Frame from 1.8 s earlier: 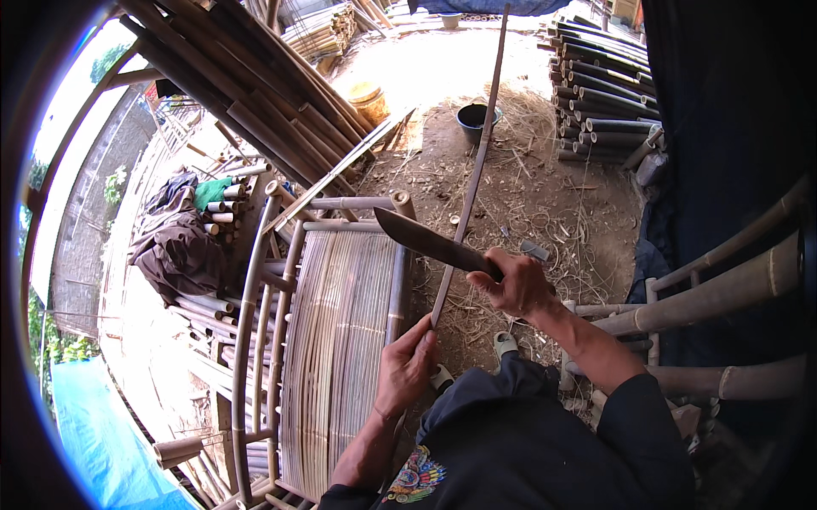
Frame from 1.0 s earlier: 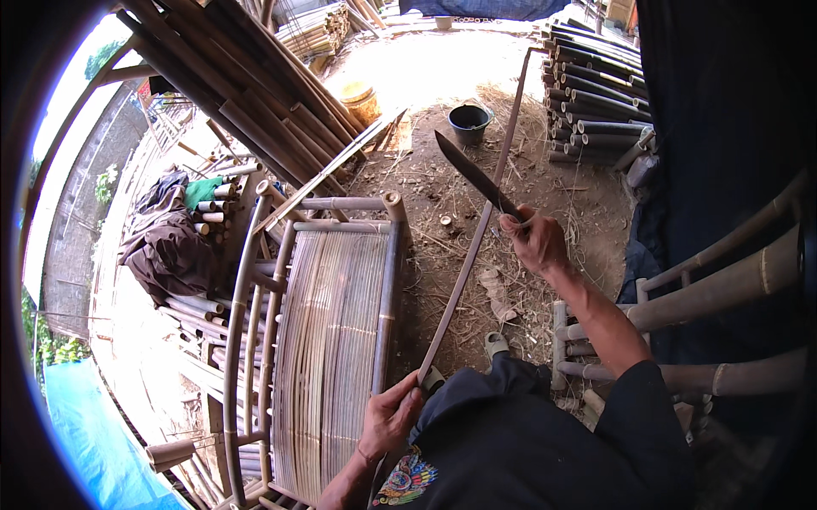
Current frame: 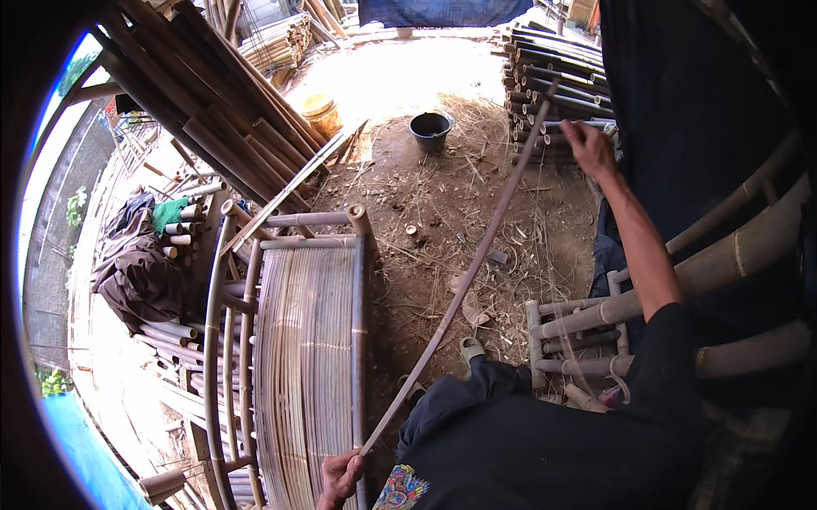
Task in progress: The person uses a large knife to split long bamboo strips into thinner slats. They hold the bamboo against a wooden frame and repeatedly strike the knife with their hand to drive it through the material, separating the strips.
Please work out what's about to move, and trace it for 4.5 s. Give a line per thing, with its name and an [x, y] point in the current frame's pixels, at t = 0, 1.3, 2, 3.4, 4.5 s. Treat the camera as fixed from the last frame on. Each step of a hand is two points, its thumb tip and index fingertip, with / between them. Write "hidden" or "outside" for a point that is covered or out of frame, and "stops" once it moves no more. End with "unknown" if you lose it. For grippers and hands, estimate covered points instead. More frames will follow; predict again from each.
large knife with wooden handle: [557, 112] [435, 253] [523, 133] [316, 295] [259, 188]
thin bamboo slat: [471, 272] [439, 260] [462, 277] [310, 303] [261, 308]
left hand: [359, 457]/[368, 453] [409, 367]/[407, 347] [372, 447]/[372, 436] [312, 341]/[313, 330] [261, 331]/[263, 325]
right hand: [566, 123]/[571, 133] [457, 272]/[477, 261] [543, 161]/[559, 180] [326, 294]/[352, 273] [263, 198]/[289, 203]

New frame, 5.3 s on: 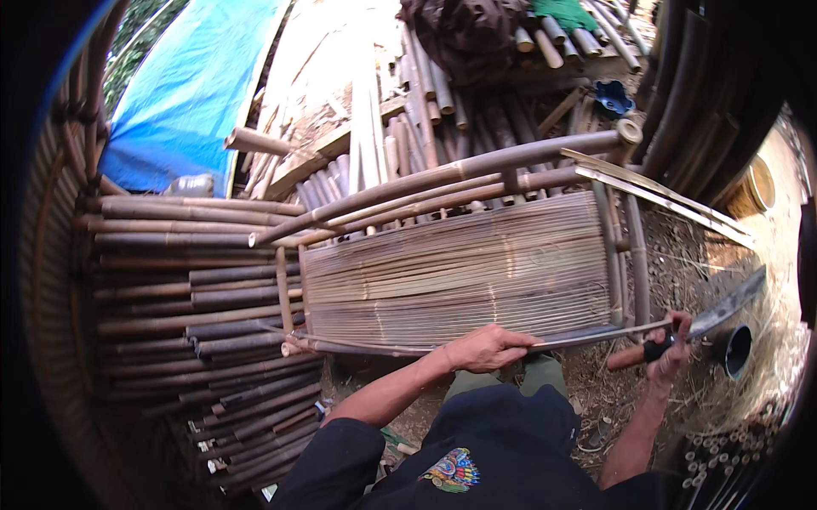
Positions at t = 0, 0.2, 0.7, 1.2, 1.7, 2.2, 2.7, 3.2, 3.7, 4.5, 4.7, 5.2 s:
large knife with wooden handle: [705, 321] [689, 305] [706, 276] [709, 276] [704, 274] [702, 274] [696, 255] [681, 260] [580, 233] [577, 214] [579, 211] [586, 217]
thin bamboo slat: [523, 344] [475, 318] [435, 269] [435, 266] [439, 271] [448, 267] [454, 259] [461, 255] [474, 233] [490, 212] [489, 214] [503, 208]
left hand: [521, 351]/[540, 339] [530, 323]/[541, 316] [459, 274]/[442, 276] [458, 273]/[440, 275] [459, 277]/[442, 277] [467, 271]/[456, 272] [482, 266]/[471, 267] [481, 261]/[467, 263] [479, 232]/[461, 242] [497, 221]/[484, 207] [501, 231]/[490, 211] [515, 223]/[503, 205]
right hand: [688, 319]/[676, 318] [669, 305]/[660, 315] [691, 269]/[683, 277] [691, 274]/[686, 282] [688, 276]/[682, 276] [688, 273]/[682, 276] [686, 261]/[679, 258] [673, 266]/[664, 260] [578, 263]/[590, 242] [576, 236]/[585, 221] [583, 235]/[589, 219] [589, 248]/[594, 228]

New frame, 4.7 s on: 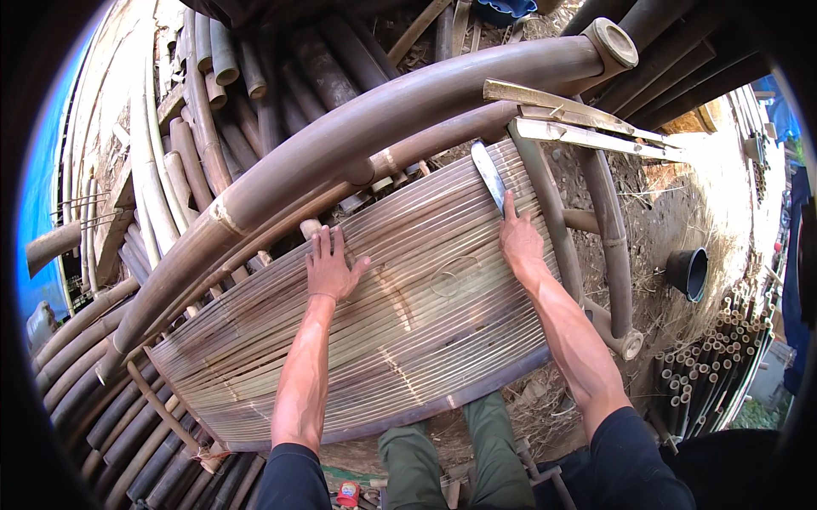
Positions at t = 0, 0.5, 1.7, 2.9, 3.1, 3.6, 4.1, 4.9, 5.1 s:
large knife with wooden handle: [493, 182] [515, 198] [614, 401] outside outside hidden hidden hidden hidden
thin bamboo slat: [334, 235] [354, 219] hidden hidden hidden hidden hidden hidden hidden
left hand: [365, 256]/[334, 226] [384, 241]/[353, 211] unknown
right hand: [508, 223]/[512, 192] [533, 255]/[534, 216] [589, 450]/[611, 417] outside outside unknown

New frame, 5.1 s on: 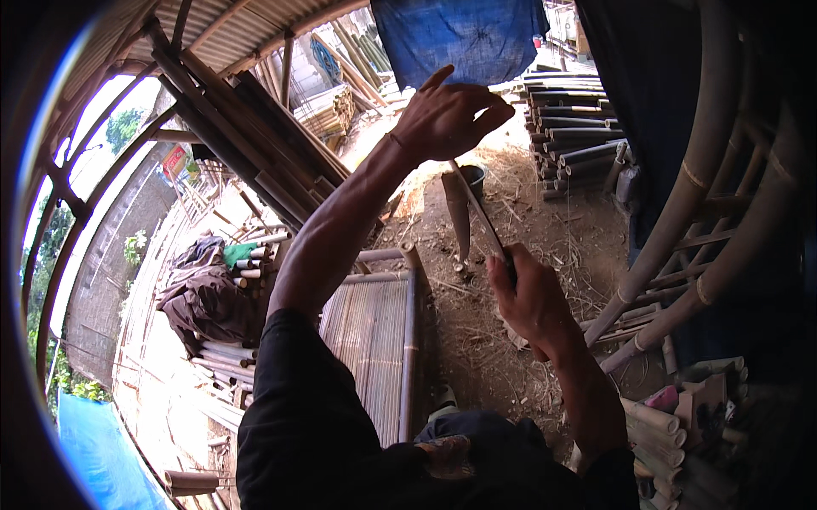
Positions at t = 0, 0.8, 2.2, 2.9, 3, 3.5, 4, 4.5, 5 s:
large knife with wooden handle: [481, 213] [467, 175] [455, 155] [450, 142] [450, 143] [451, 184] [469, 217] [461, 207] [461, 214]
wide bamboo strip: [457, 210] [442, 151] [433, 145] [436, 130] [438, 140] [426, 137] [442, 158] [437, 167] [439, 176]
narrow split bamboo slat: hidden hidden [440, 87] [430, 71] [431, 71] [432, 121] [447, 147] [444, 160] [447, 168]
left hand: [505, 112]/[504, 100] [458, 96]/[451, 86] [443, 97]/[440, 99] [438, 86]/[433, 90] [437, 85]/[433, 90] [427, 85]/[423, 89] [452, 166]/[449, 166] [446, 158]/[445, 160] [444, 154]/[442, 155]
right hand: [491, 264]/[501, 268] [471, 203]/[484, 207] [455, 170]/[468, 171] [447, 155]/[459, 159] [449, 154]/[460, 156] [453, 194]/[462, 202] [471, 229]/[479, 230] [464, 213]/[471, 217] [470, 220]/[474, 221]

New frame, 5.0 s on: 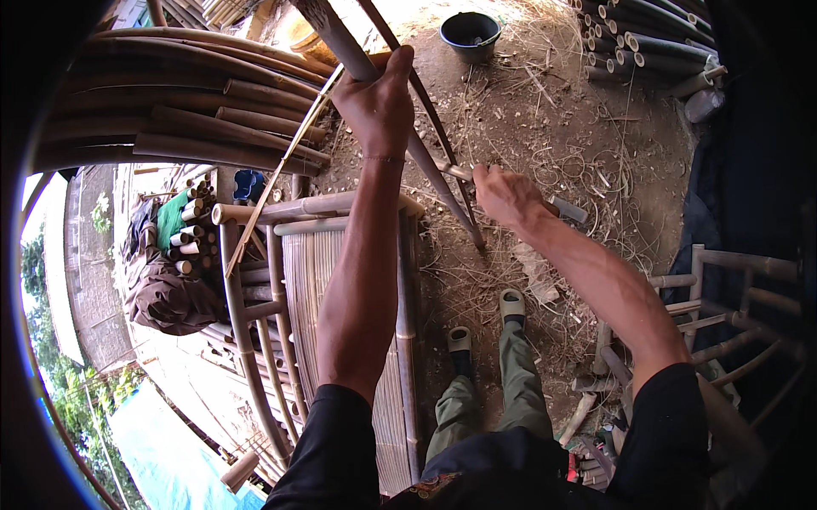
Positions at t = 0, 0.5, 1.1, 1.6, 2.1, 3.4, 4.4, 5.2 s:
large knife with wooden handle: [460, 173] [462, 246] [454, 252] [408, 258] [118, 296] [455, 299] [600, 390] [525, 392]
wide bamboo strip: [402, 121] [345, 210] [382, 276] [335, 302] [135, 369] [345, 319] stops
narrow split bamboo slat: [423, 96] [382, 170] [394, 276] [337, 316] hidden [346, 337] outside [586, 447]
left hand: [410, 54]/[403, 56] [339, 142]/[333, 150] [240, 278]/[253, 294] [109, 377]/[117, 359] unknown
right hand: [480, 191]/[489, 191] [473, 273]/[484, 272] [464, 285]/[473, 284] [513, 308]/[516, 310] [188, 403]/[162, 329] [429, 281]/[416, 293] [587, 425]/[584, 418] [549, 430]/[555, 421]

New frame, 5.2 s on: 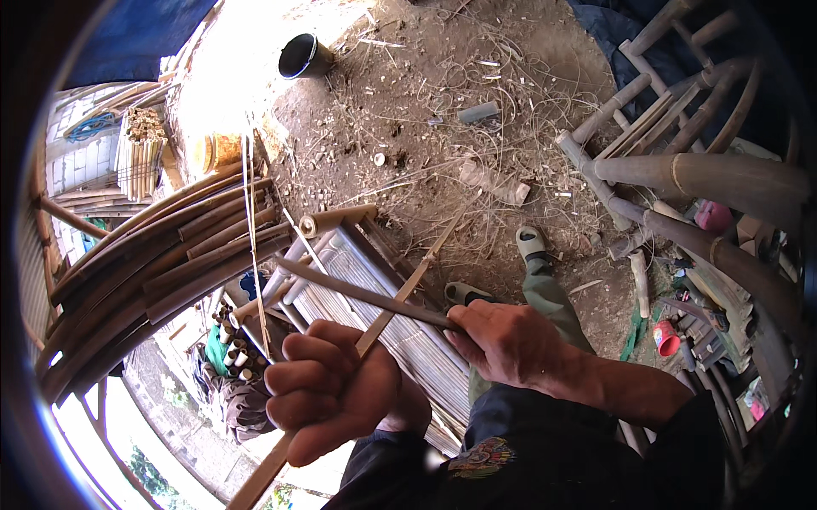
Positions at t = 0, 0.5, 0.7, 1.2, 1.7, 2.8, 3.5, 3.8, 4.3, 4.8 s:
large knife with wooden handle: [389, 305] [444, 243] [410, 262] [465, 220] [451, 208] [495, 193] [459, 202] [459, 202] [456, 201] [320, 400]
narrow split bamboo slat: [370, 335] [384, 317] [365, 326] [381, 278] [426, 223] [440, 196] [420, 220] [358, 259] [391, 368] [376, 442]
left hand: [298, 470]/[324, 397] [283, 465]/[329, 402] [244, 488]/[292, 427] [231, 431]/[280, 390] [382, 263]/[392, 268] [402, 218]/[403, 212] [335, 274]/[348, 267] [203, 429]/[213, 424] [352, 444]/[360, 423] [412, 478]/[410, 453]
right hand: [458, 329]/[467, 316] [470, 280]/[485, 282] [468, 285]/[481, 284] [491, 240]/[501, 240] [479, 226]/[487, 226] [506, 208]/[514, 212] [483, 208]/[489, 209] [538, 193]/[543, 199] [422, 237]/[429, 243] [336, 421]/[356, 410]

